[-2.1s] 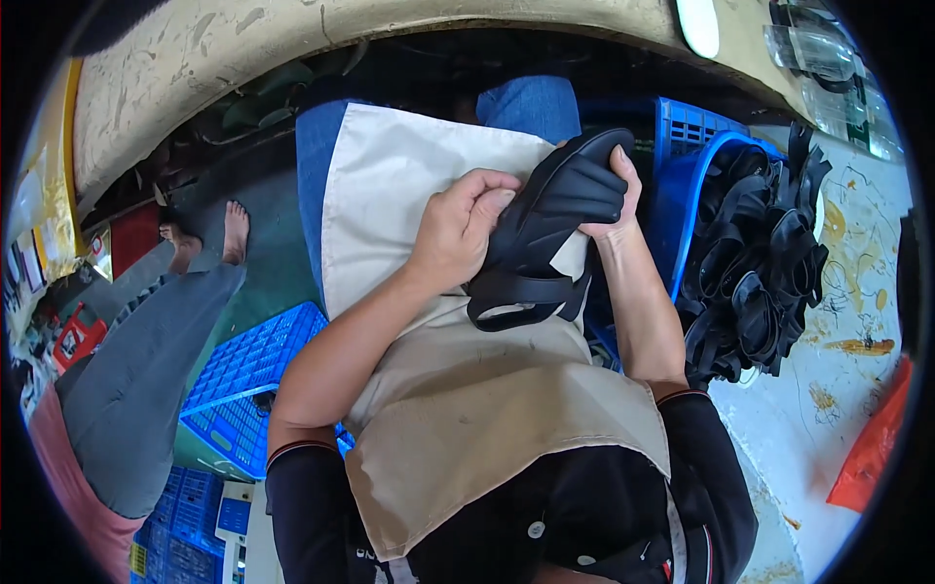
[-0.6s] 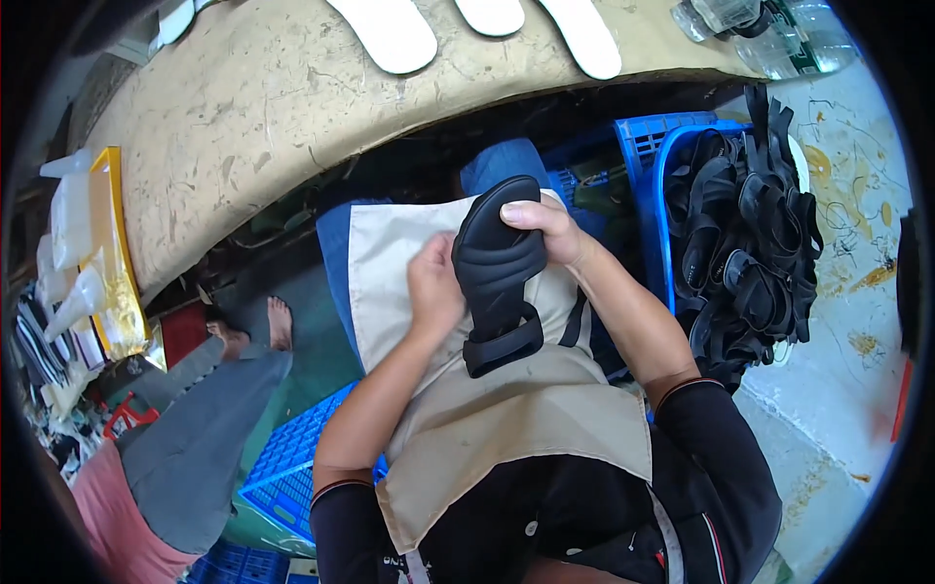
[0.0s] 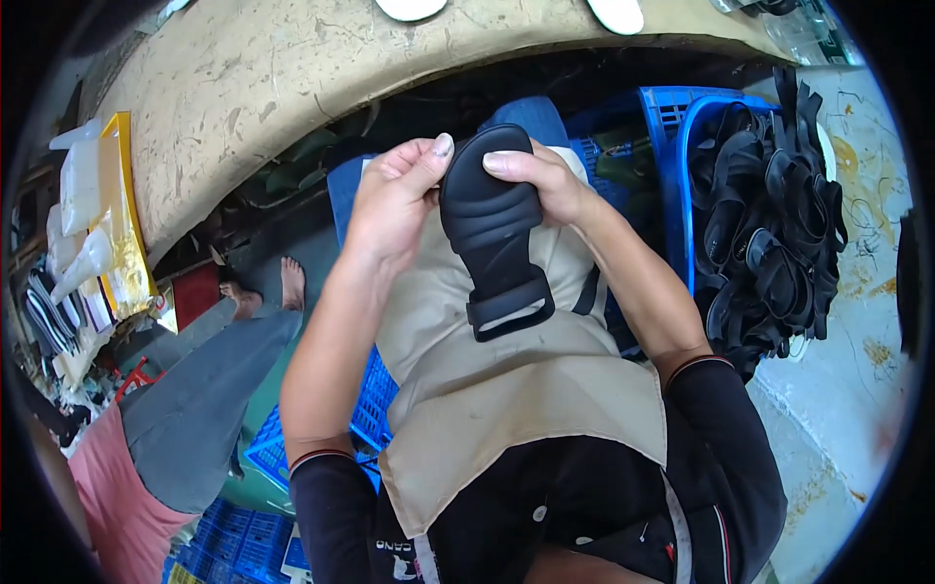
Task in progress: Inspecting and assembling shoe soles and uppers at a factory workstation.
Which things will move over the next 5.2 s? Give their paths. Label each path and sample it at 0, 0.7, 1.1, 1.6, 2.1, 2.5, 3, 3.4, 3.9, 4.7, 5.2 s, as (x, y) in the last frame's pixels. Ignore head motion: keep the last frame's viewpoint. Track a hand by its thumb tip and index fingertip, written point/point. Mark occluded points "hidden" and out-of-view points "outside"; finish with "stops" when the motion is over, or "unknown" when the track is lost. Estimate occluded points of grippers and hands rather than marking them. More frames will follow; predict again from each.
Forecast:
black sandal with padded straps: (494, 231) (471, 232) (460, 231) (395, 231) (402, 239) (451, 258) (447, 269) (337, 199) (445, 236) (452, 247) (440, 205)
left hand: (444, 139)/(462, 151) (434, 125)/(440, 147) (424, 112)/(418, 145) (330, 187)/(381, 170) (312, 220)/(351, 203) (335, 225)/(391, 199) (395, 254)/(402, 256) (205, 257)/(221, 218) (329, 206)/(358, 179) (435, 242)/(395, 179) (428, 264)/(387, 233)
right hand: (493, 161)/(471, 179) (457, 166)/(447, 195) (444, 169)/(439, 197) (454, 114)/(423, 130) (424, 244)/(421, 204) (417, 223)/(377, 170) (421, 227)/(393, 222) (492, 169)/(443, 177) (383, 129)/(441, 179) (436, 175)/(445, 183) (461, 157)/(449, 133)

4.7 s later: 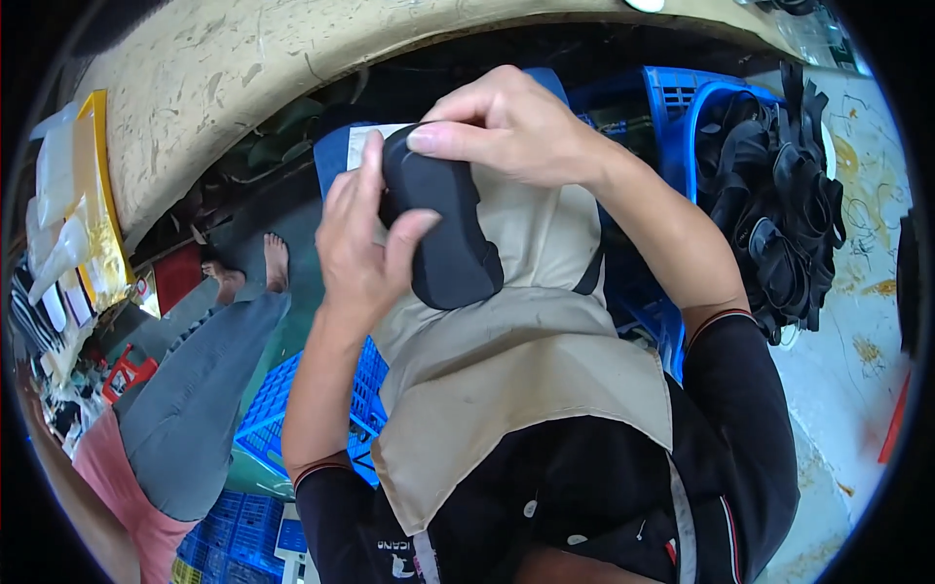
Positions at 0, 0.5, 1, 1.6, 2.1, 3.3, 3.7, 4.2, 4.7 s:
black sandal with padded straps: (441, 222) (428, 179) (444, 183) (333, 281) (372, 293) hidden (324, 430) hidden hidden
left hand: (431, 219)/(389, 150) (421, 241)/(377, 209) (432, 242)/(408, 220) (291, 299)/(341, 250) (362, 286)/(411, 258) (314, 285)/(323, 268) (328, 439)/(317, 446) (260, 302)/(260, 288) (530, 129)/(547, 120)
right hand: (435, 145)/(443, 155) (461, 127)/(447, 102) (450, 178)/(460, 139) (387, 307)/(335, 163) (372, 239)/(327, 143) (419, 231)/(414, 209) (548, 184)/(533, 156) (793, 176)/(813, 168) (896, 330)/(902, 315)

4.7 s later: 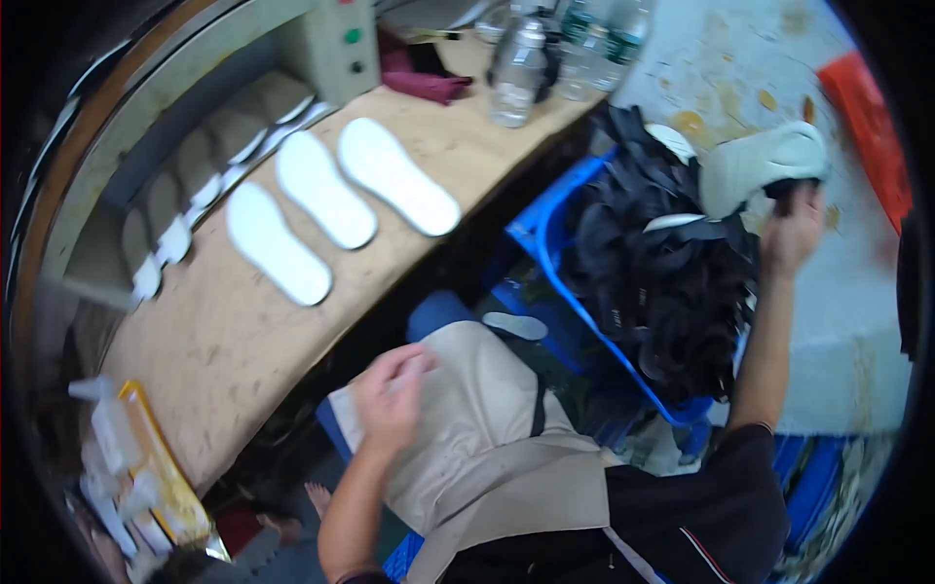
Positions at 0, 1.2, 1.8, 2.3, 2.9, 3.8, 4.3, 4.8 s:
black sandal upper with white underside: (726, 193) (338, 405) (337, 432) (399, 434) (389, 427) (363, 399) (369, 417) (359, 414)
black sandal upper with white underside: (767, 161) (466, 272) (521, 126) (473, 131) stops
black sole with white inner face: (278, 242) (278, 242) (278, 242) (281, 219) (388, 307) (409, 373) (408, 397) (405, 407)
left hand: (414, 364)/(422, 351) (321, 448)/(325, 426) (304, 480)/(306, 462) (361, 454)/(323, 434) (454, 411)/(442, 396) (316, 399)/(324, 379) (334, 414)/(346, 393) (343, 424)/(353, 403)
right hand: (801, 186)/(797, 167) (568, 241)/(558, 182) (512, 80)/(521, 72) (293, 262)/(290, 237) (434, 319)/(399, 298) (449, 386)/(414, 363) (426, 394)/(422, 387) (425, 408)/(426, 395)

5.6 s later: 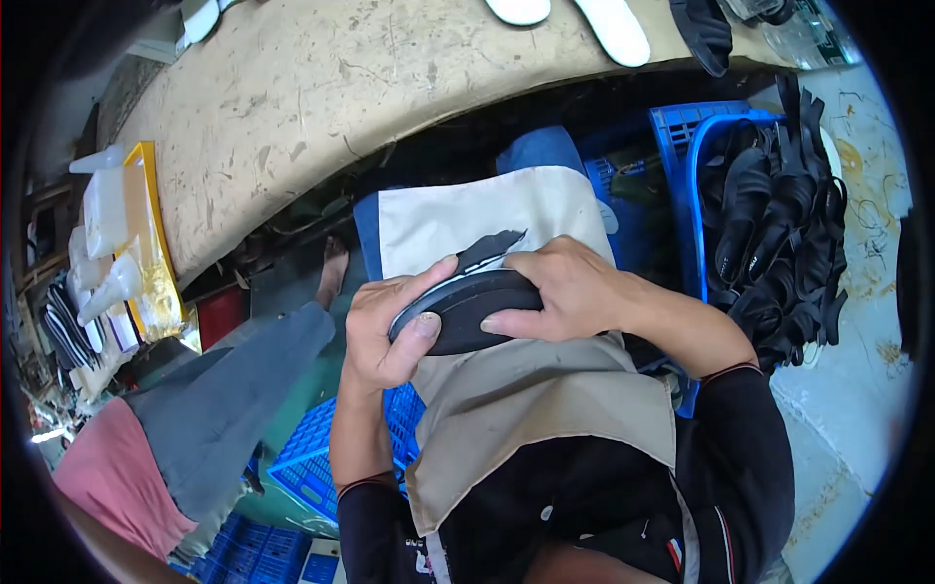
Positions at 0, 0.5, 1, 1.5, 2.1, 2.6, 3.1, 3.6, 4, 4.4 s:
black sandal upper with white underside: (467, 266) (460, 212) (454, 289) (458, 291) (452, 285) (444, 287) (444, 266) (482, 250) (482, 245) (490, 159)
black sole with white inner face: (470, 311) (536, 234) (499, 285) (496, 282) (490, 278) (486, 283) (485, 264) (518, 255) (521, 249) (435, 203)
left hand: (429, 334)/(445, 268) (382, 293)/(395, 247) (414, 260)/(442, 259) (421, 266)/(441, 250) (419, 258)/(432, 241) (425, 251)/(438, 233) (451, 264)/(447, 239) (479, 281)/(498, 295) (493, 284)/(511, 312) (434, 242)/(392, 201)
right hand: (501, 324)/(512, 292) (555, 211)/(526, 170) (499, 295)/(487, 252) (501, 288)/(487, 234) (500, 286)/(477, 218) (498, 297)/(484, 219) (486, 276)/(465, 207) (515, 288)/(510, 194) (515, 299)/(518, 191) (448, 351)/(468, 201)

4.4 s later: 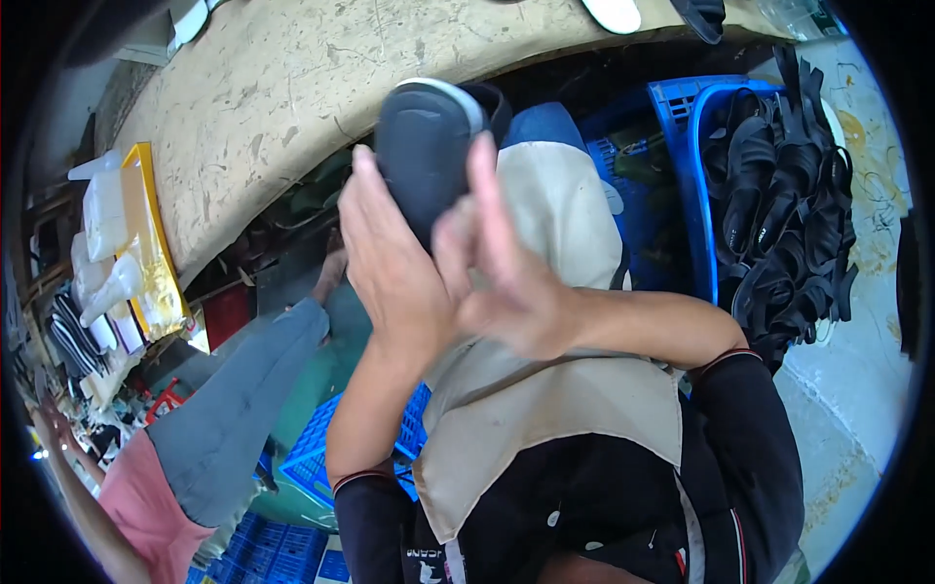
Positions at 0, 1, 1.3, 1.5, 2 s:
black sandal upper with white underside: (485, 114) (452, 254) (443, 240) (442, 234) (464, 235)
black sole with white inner face: (430, 161) (421, 248) (423, 247) (421, 244) (420, 166)
left hand: (430, 202)/(386, 162) (408, 226)/(410, 211) (405, 225)/(407, 210) (407, 219)/(405, 205) (418, 217)/(431, 184)
right hand: (446, 312)/(465, 160) (435, 211)/(431, 207) (464, 277)/(469, 269) (454, 297)/(456, 280) (464, 165)/(442, 137)

